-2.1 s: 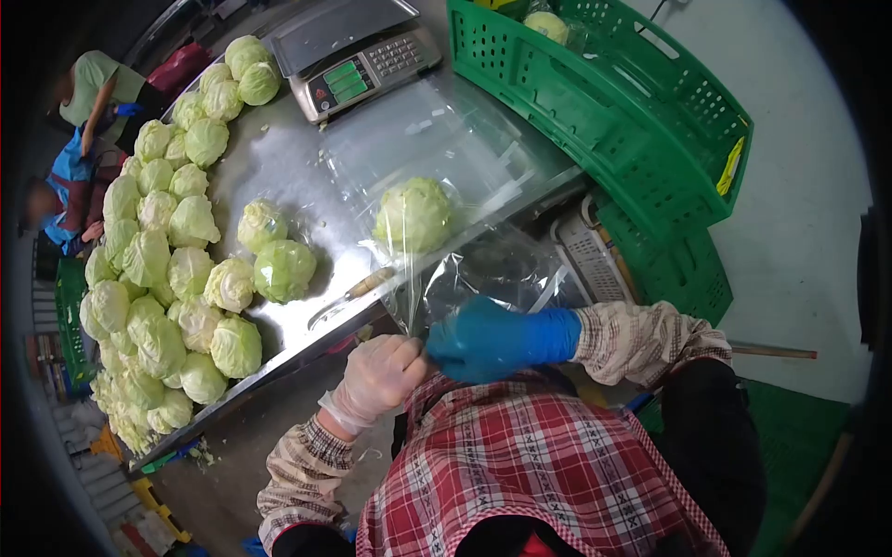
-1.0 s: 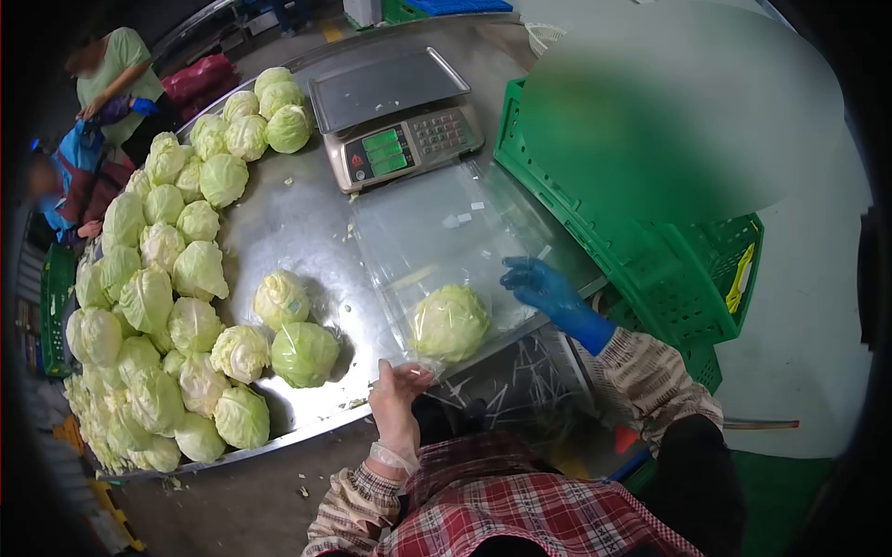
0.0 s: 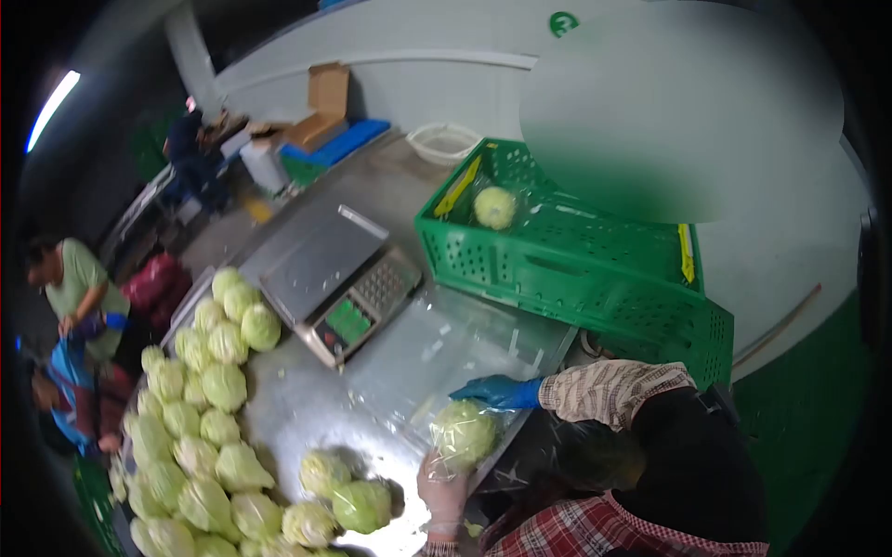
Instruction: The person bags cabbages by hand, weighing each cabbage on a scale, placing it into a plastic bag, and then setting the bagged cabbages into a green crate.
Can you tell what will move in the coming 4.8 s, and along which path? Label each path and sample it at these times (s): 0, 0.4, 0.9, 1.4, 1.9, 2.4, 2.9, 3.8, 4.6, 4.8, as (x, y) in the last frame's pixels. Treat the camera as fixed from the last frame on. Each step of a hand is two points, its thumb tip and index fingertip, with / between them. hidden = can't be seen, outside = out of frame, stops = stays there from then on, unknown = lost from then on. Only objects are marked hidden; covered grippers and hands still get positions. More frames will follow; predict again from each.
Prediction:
pale green cabbage in a clear bag: (466, 432) (476, 297) (478, 236) (488, 239) (486, 226) (484, 211) stops
small pale cabbage in a clear bag: (493, 207) (493, 207) (493, 207) (498, 198) (497, 182) stops
cabbage with a protruding stem: (223, 386) (223, 386) (223, 386) (223, 386) (223, 386) (223, 386) (220, 387) (292, 414) (270, 414) (270, 414)
left hand: (466, 468)/(445, 455) (463, 324)/(450, 318) (486, 226)/(462, 220) (480, 244)/(471, 212) (495, 219)/(491, 209) (331, 371)/(308, 373) (248, 441)/(253, 445) (268, 428)/(262, 430) (375, 515)/(348, 518) (372, 518)/(347, 516)
right hand: (474, 403)/(449, 397) (501, 257)/(479, 258) (501, 213)/(508, 224) (498, 188)/(511, 199) (509, 198)/(513, 182) (388, 293)/(368, 272) (222, 390)/(219, 370) (282, 382)/(294, 384) (438, 518)/(432, 505) (436, 511)/(431, 498)

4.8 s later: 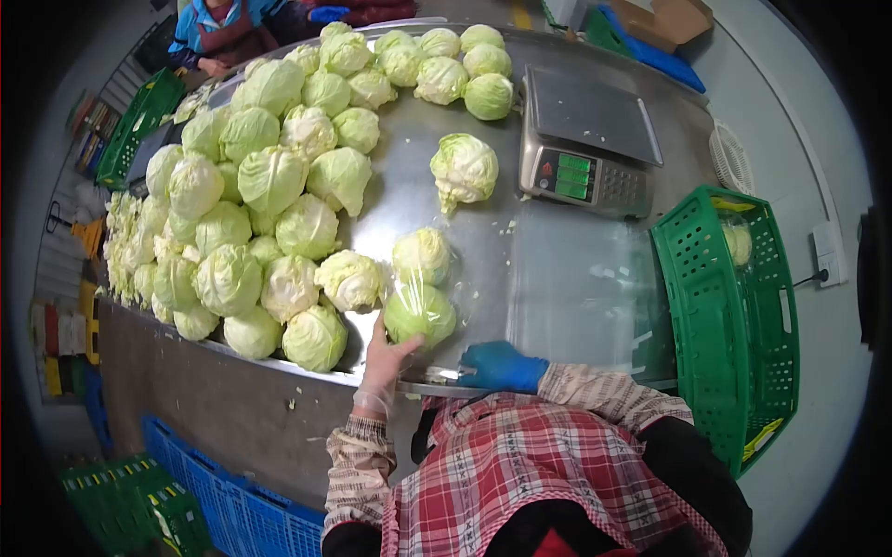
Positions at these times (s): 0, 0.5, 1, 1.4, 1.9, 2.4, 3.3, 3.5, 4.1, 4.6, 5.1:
clear bag of two small cabbages: (420, 288) (422, 288) (455, 273) (493, 213) stops
large wrinkled cabbage: (227, 278) (227, 278) (227, 278) (227, 278) (227, 278) (285, 256) (467, 323) (442, 328) stops
clear plastic bag: hidden hidden hidden hidden hidden hidden (568, 303) (579, 305) (647, 351) (605, 358) (518, 398)
left hand: (419, 336)/(393, 308) (392, 315)/(395, 311) (443, 285)/(430, 271) (410, 270)/(380, 247) (189, 277)/(192, 279) (295, 288)/(245, 270) (440, 313)/(416, 294) (502, 346)/(498, 305) (628, 317)/(617, 318) (560, 329)/(551, 364) (472, 365)/(475, 399)
right hand: (463, 381)/(469, 366) (461, 291)/(474, 285) (465, 270)/(471, 259) (503, 266)/(512, 236) (332, 306)/(325, 290) (335, 224)/(310, 248) (564, 346)/(573, 333) (586, 328)/(594, 321) (707, 350)/(698, 334) (652, 298)/(635, 296) (571, 347)/(559, 316)

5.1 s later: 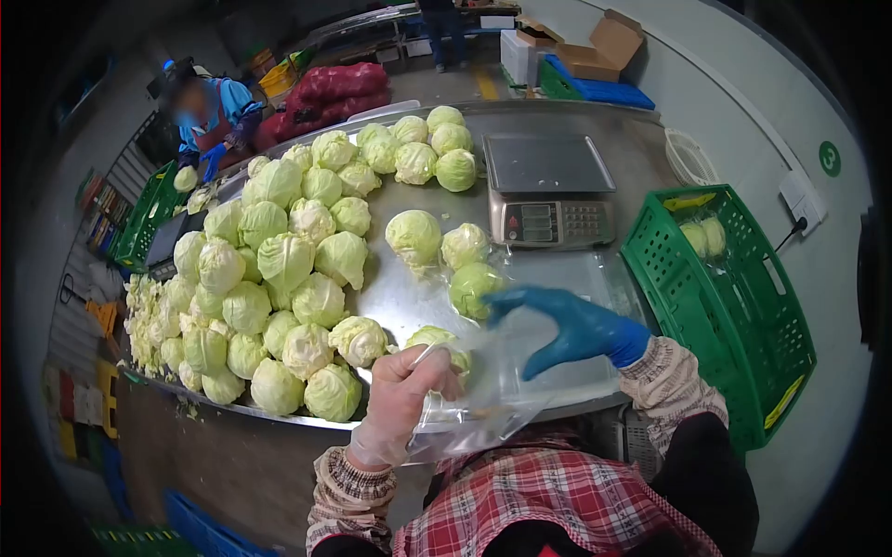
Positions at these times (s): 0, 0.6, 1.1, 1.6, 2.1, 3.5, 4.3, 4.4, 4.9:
large wrinkled cabbage: (436, 356) (436, 356) (434, 357) (443, 360) (455, 360) (453, 383) (450, 402) (451, 399) (442, 388)
clear plastic bag: (491, 390) (470, 409) (438, 375) (452, 374) (464, 373) (451, 373) (453, 427) (451, 421) (437, 410)
left hand: (440, 358)/(449, 386) (374, 383)/(396, 403) (396, 333)/(394, 341) (383, 344)/(395, 346) (390, 324)/(408, 331) (369, 374)/(361, 386) (426, 486)/(432, 477) (425, 480)/(426, 472) (420, 464)/(414, 442)
right hand: (519, 338)/(508, 318) (520, 374)/(515, 371) (470, 327)/(466, 325) (474, 323)/(467, 325) (485, 314)/(477, 314) (513, 341)/(515, 328) (469, 480)/(471, 465) (444, 475)/(445, 460) (453, 485)/(456, 477)

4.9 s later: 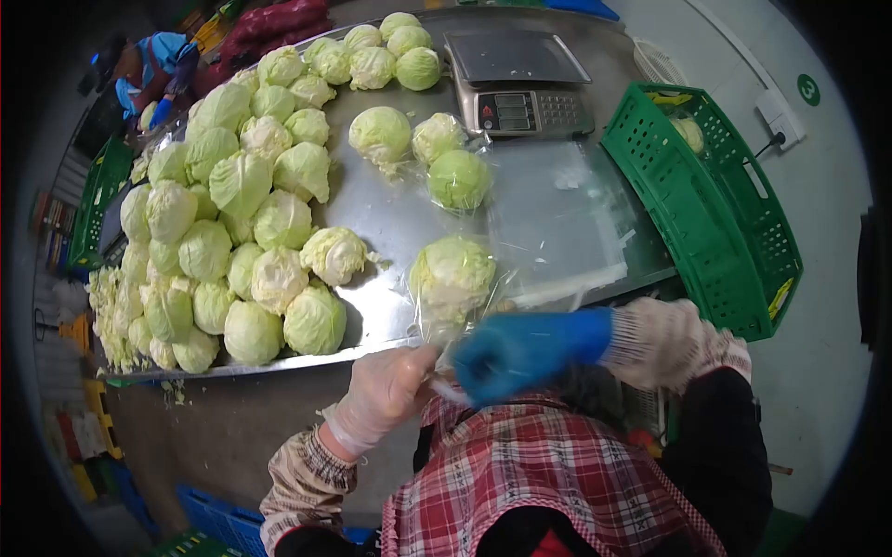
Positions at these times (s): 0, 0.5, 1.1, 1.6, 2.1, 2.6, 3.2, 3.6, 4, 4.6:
large wrinkled cabbage: (452, 277) (456, 270) (456, 270) (456, 270) (450, 275) (454, 290) (446, 294) (576, 151) (685, 127) (671, 124)
clear plastic bag: (454, 302) (477, 305) (456, 269) (455, 255) (447, 263) (455, 280) (451, 288) (583, 145) (685, 126) (671, 124)
left hand: (439, 379)/(432, 349) (433, 359)/(412, 272) (383, 276)/(388, 253) (379, 261)/(353, 259) (365, 259)/(347, 255) (404, 299)/(392, 290) (418, 299)/(412, 267) (555, 157)/(541, 134) (663, 115)/(659, 116) (489, 174)/(484, 168)
right hand: (495, 393)/(494, 382) (549, 292)/(548, 245) (523, 262)/(517, 262) (515, 245)/(512, 206) (500, 216)/(495, 216) (505, 234)/(501, 244) (476, 270)/(467, 251) (623, 146)/(600, 159) (700, 131)/(683, 124) (628, 156)/(626, 134)

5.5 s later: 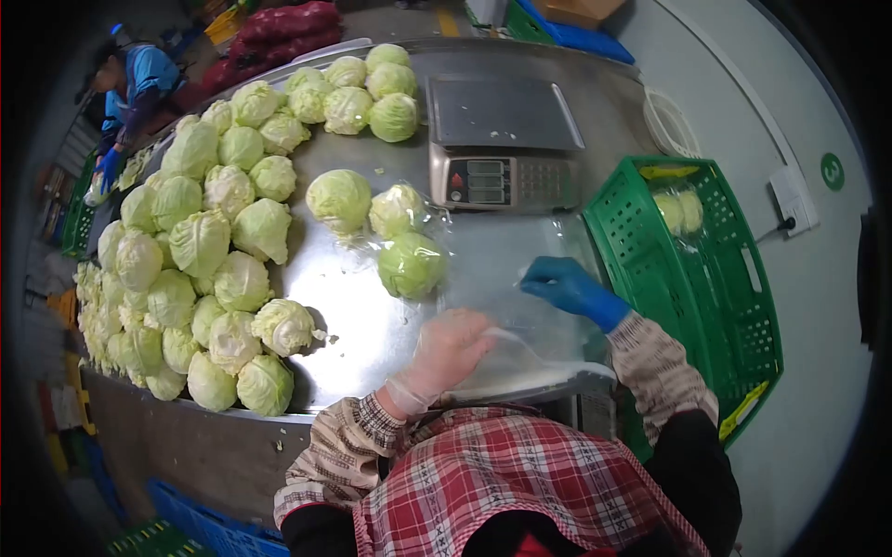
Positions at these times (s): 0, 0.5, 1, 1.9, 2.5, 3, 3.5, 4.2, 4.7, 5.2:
round light green cabbage: (265, 384) (265, 384) (265, 384) (279, 402) (398, 258) (484, 98) stops
clear plastic bag: (527, 323) (470, 374) (343, 448) (300, 429) (406, 197) (485, 93) (485, 69) stops
clear plastic bag: hidden hidden hidden hidden hidden hidden (521, 287) (518, 335) (517, 317) (492, 312)
left hand: (491, 342)/(493, 331) (404, 366)/(416, 377) (249, 459)/(272, 458) (210, 406)/(220, 400) (199, 144)/(232, 162) (443, 54)/(438, 57) (445, 335)/(453, 310) (462, 368)/(483, 344) (458, 339)/(462, 335) (395, 314)/(404, 307)
right hand: (527, 295)/(529, 287) (496, 320)/(489, 323) (307, 378)/(315, 392) (272, 355)/(273, 361) (502, 64)/(488, 89) (555, 62)/(554, 56) (489, 369)/(490, 352) (498, 314)/(502, 316) (524, 256)/(519, 259) (534, 353)/(541, 330)

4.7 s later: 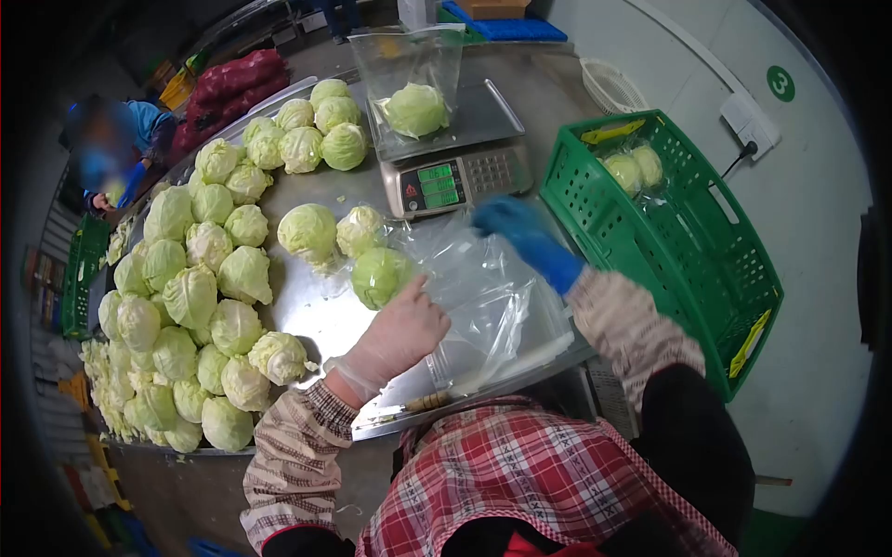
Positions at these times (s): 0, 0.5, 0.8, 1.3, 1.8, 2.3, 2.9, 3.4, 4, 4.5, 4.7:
large veined green cabbage: (190, 297) (190, 297) (190, 297) (190, 297) (190, 298) (194, 317) (207, 459) (337, 367) (388, 391) stops
clear plastic bag: (481, 299) (449, 297) (407, 324) (255, 441) (205, 332) (189, 328) (120, 457) (330, 385) (396, 429) (395, 422) (395, 418)
left hand: (430, 332)/(433, 328) (363, 318)/(368, 309) (357, 382)/(365, 367) (213, 461)/(224, 459) (148, 313)/(150, 308) (147, 331)/(153, 320) (77, 472)/(105, 461) (284, 435)/(276, 422) (362, 487)/(362, 484) (374, 475)/(372, 468) (375, 474)/(372, 466)
right hand: (473, 241)/(471, 246) (516, 334)/(518, 311) (475, 385)/(421, 292) (299, 356)/(288, 354) (199, 254)/(200, 253) (196, 263)/(193, 273) (128, 354)/(111, 310) (445, 345)/(441, 341) (501, 431)/(505, 403) (391, 484)/(396, 468) (391, 483)/(399, 467)

